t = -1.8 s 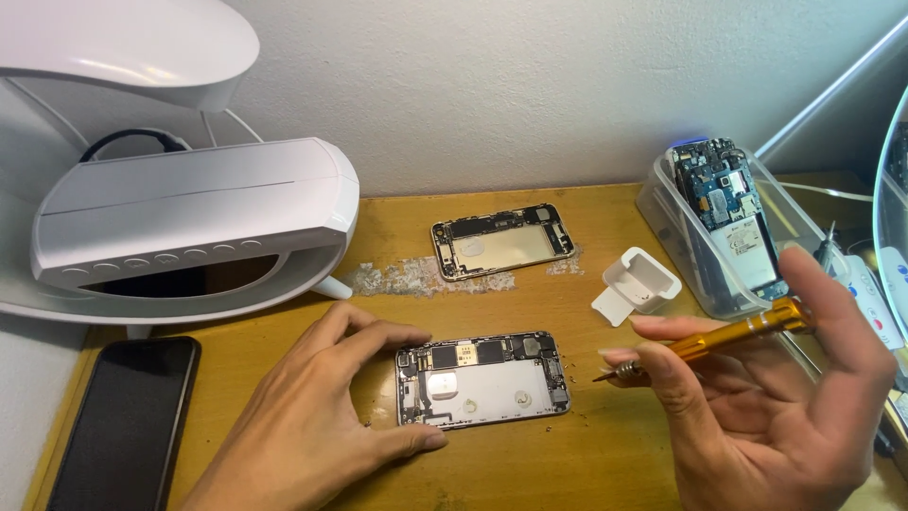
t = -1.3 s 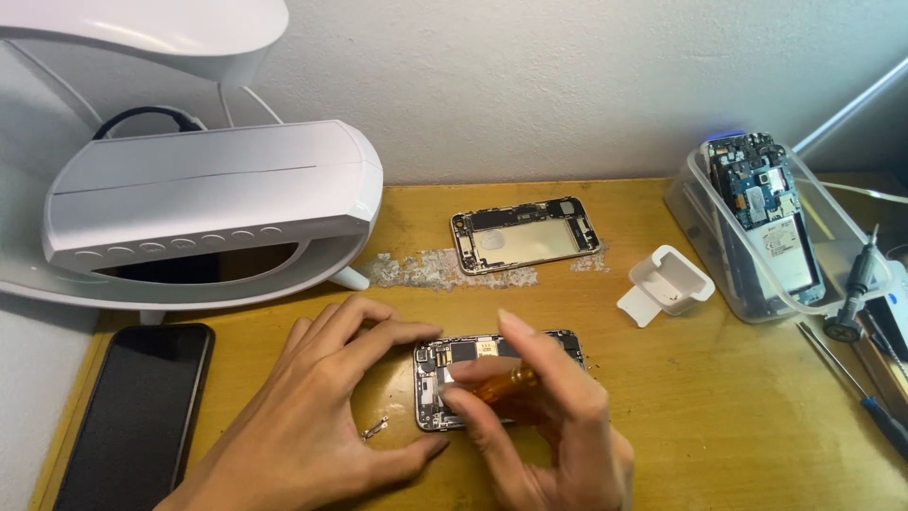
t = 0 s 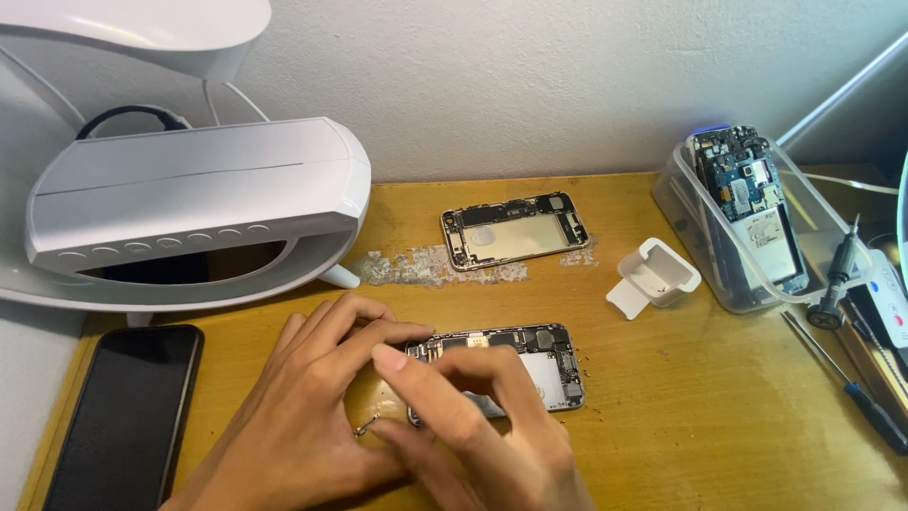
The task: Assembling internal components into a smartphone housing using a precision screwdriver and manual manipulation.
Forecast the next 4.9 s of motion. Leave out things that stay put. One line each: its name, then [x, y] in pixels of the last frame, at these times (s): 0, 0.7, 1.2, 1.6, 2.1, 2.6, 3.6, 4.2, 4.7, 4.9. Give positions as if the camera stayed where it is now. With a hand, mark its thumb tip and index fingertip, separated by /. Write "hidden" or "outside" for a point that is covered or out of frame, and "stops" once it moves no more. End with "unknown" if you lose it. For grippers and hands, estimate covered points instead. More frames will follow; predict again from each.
gold precision screwdriver: hidden [443, 385] [445, 395] [539, 340] [570, 321] [586, 316] hidden hidden [428, 393] [431, 397]
left hand: [409, 440]/[433, 337] [424, 437]/[432, 340] [425, 440]/[426, 340] [462, 420]/[449, 367] [490, 428]/[475, 412] [513, 469]/[470, 411] [432, 429]/[426, 341] [425, 428]/[426, 345] [426, 425]/[414, 364] [430, 432]/[410, 359]
right hand: [386, 409]/[388, 362] [402, 408]/[388, 371] [416, 397]/[441, 345] [502, 349]/[579, 262] [530, 331]/[610, 245] [543, 325]/[658, 238] [424, 383]/[385, 362] [411, 394]/[391, 354] [424, 393]/[403, 328] [413, 394]/[404, 342]

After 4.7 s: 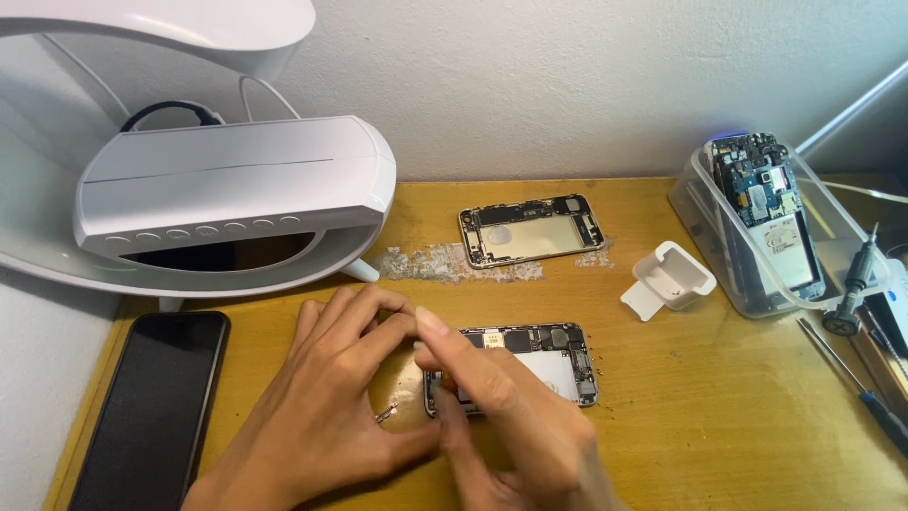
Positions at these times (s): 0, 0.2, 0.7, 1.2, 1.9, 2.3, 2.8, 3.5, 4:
gold precision screwdriver: [448, 380] [450, 385] [537, 333] [565, 320] [561, 320] [597, 304] [612, 295] [611, 302] [517, 344]
left hand: [441, 416]/[431, 356] [445, 422]/[428, 351] [471, 412]/[462, 364] [472, 395]/[461, 390] [425, 352]/[426, 347] [424, 345]/[424, 344] [427, 341]/[426, 335] [429, 345]/[428, 338] [433, 352]/[431, 339]
right hand: [443, 382]/[426, 317] [432, 382]/[427, 331] [509, 336]/[570, 261] [538, 322]/[599, 249] [532, 325]/[586, 253] [566, 305]/[625, 235] [586, 296]/[638, 212] [585, 305]/[601, 221] [481, 362]/[529, 285]

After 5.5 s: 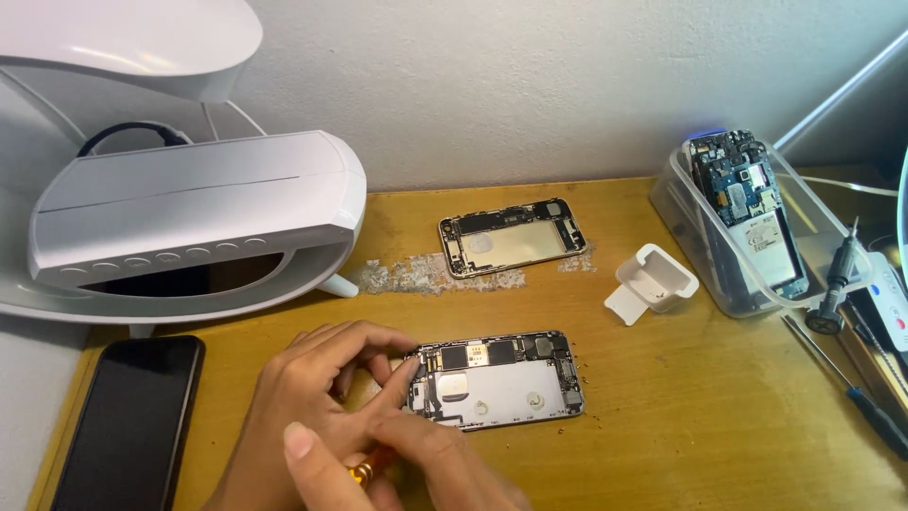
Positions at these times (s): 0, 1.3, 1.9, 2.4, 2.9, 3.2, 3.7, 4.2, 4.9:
gold precision screwdriver: [369, 467] [416, 446] [467, 400] [511, 362] [530, 348] [533, 344] [603, 309] [603, 310] [633, 295]
left hand: [410, 376]/[410, 360] [415, 370]/[411, 350] [419, 372]/[410, 342] [404, 357]/[410, 338] [450, 422]/[445, 401] [453, 407]/[444, 407] [495, 440]/[483, 446] [494, 450]/[477, 434] [431, 431]/[430, 326]
right hand: [297, 437]/[352, 422] [351, 440]/[407, 444] [372, 452]/[373, 418] [473, 366]/[541, 278] [504, 347]/[559, 265] [506, 343]/[560, 266] [574, 304]/[633, 236] [574, 303]/[634, 235] [602, 287]/[663, 220]

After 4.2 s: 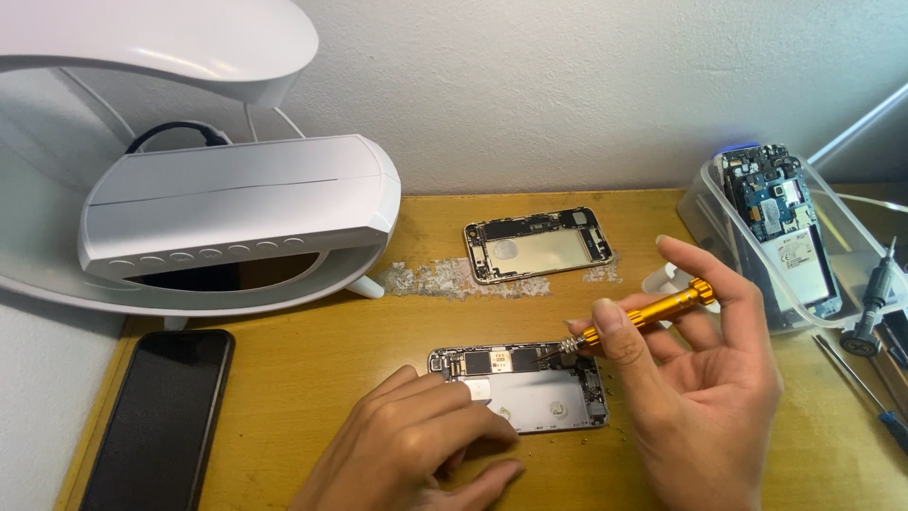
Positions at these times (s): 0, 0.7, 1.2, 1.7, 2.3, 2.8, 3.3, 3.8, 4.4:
gold precision screwdriver: [631, 321] [662, 307] [542, 359] [527, 365] [568, 349] [597, 333] [630, 319] [713, 319] [712, 318]
left hand: [516, 457]/[500, 440] [453, 435]/[454, 331] [460, 469]/[457, 353] [454, 462]/[457, 358] [485, 408]/[479, 395] [500, 429]/[489, 413] [524, 438]/[510, 444] [568, 500]/[567, 440] outside/[560, 446]
right hand: [602, 313]/[664, 247] [630, 299]/[694, 233] [497, 374]/[547, 297] [488, 377]/[529, 316] [540, 347]/[592, 281] [566, 327]/[625, 265] [598, 313]/[660, 251] [689, 302]/[766, 250] [693, 298]/[766, 248]

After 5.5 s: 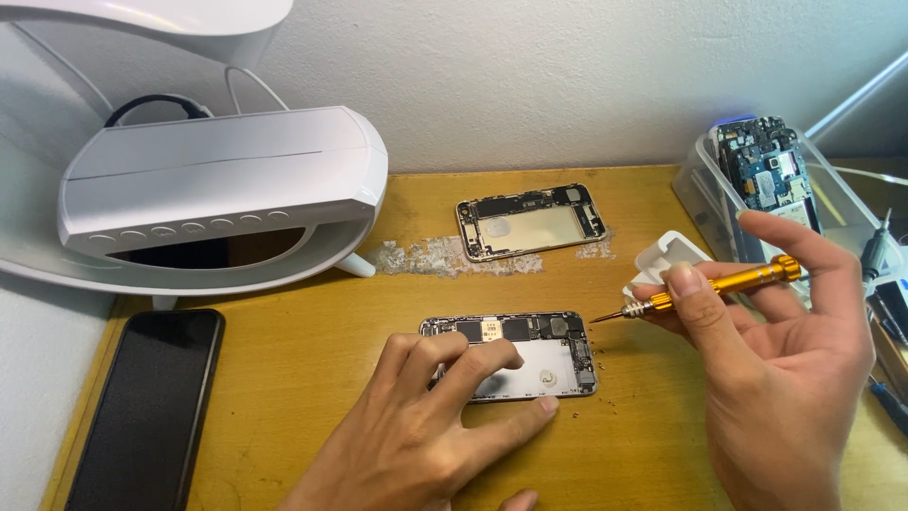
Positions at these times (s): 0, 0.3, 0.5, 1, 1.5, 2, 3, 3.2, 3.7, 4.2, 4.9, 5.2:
gold precision screwdriver: [701, 291] [696, 292] [693, 294] [497, 352] [477, 370] [462, 382] hidden hidden [425, 385] [512, 333] [470, 357] [475, 354]
left hand: [544, 492]/[545, 406] [536, 493]/[531, 418] [531, 485]/[529, 402] [446, 422]/[446, 326] [443, 424]/[446, 325] [442, 420]/[442, 335] [440, 427]/[446, 330] [425, 420]/[441, 329] [434, 416]/[446, 330] [449, 419]/[441, 344] [447, 424]/[450, 334] [435, 429]/[448, 339]
right hand: [680, 271]/[745, 220] [677, 272]/[742, 224] [672, 273]/[738, 222] [454, 363]/[503, 293] [429, 378]/[467, 317] [413, 377]/[443, 327] [410, 395]/[372, 339] [400, 390]/[385, 340] [418, 394]/[388, 327] [477, 348]/[532, 251] [437, 377]/[463, 293] [421, 404]/[394, 350]

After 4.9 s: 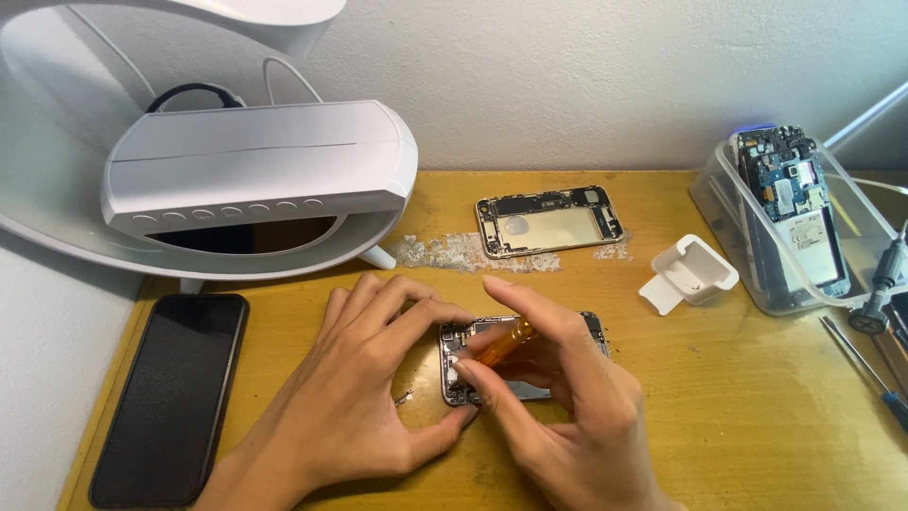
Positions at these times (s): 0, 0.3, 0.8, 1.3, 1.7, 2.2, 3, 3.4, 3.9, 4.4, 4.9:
gold precision screwdriver: [498, 349] [503, 346] [511, 341] [520, 335] [492, 353] [488, 358] [457, 374] [458, 374] [460, 376] hidden hidden
left hand: [469, 415]/[475, 328] [457, 419]/[472, 332] [440, 414]/[470, 329] [466, 413]/[474, 329] [467, 415]/[469, 330] [469, 410]/[471, 335] [451, 413]/[463, 337] [452, 415]/[463, 340] [450, 411]/[467, 338] [450, 410]/[469, 330] [436, 419]/[469, 335]
right hand: [463, 368]/[493, 285] [450, 393]/[429, 337] [446, 404]/[391, 344] [486, 353]/[526, 253] [462, 372]/[482, 285] [459, 376]/[473, 296] [453, 390]/[437, 320] [453, 390]/[436, 318] [462, 391]/[438, 323] [459, 387]/[412, 330] [444, 398]/[390, 353]

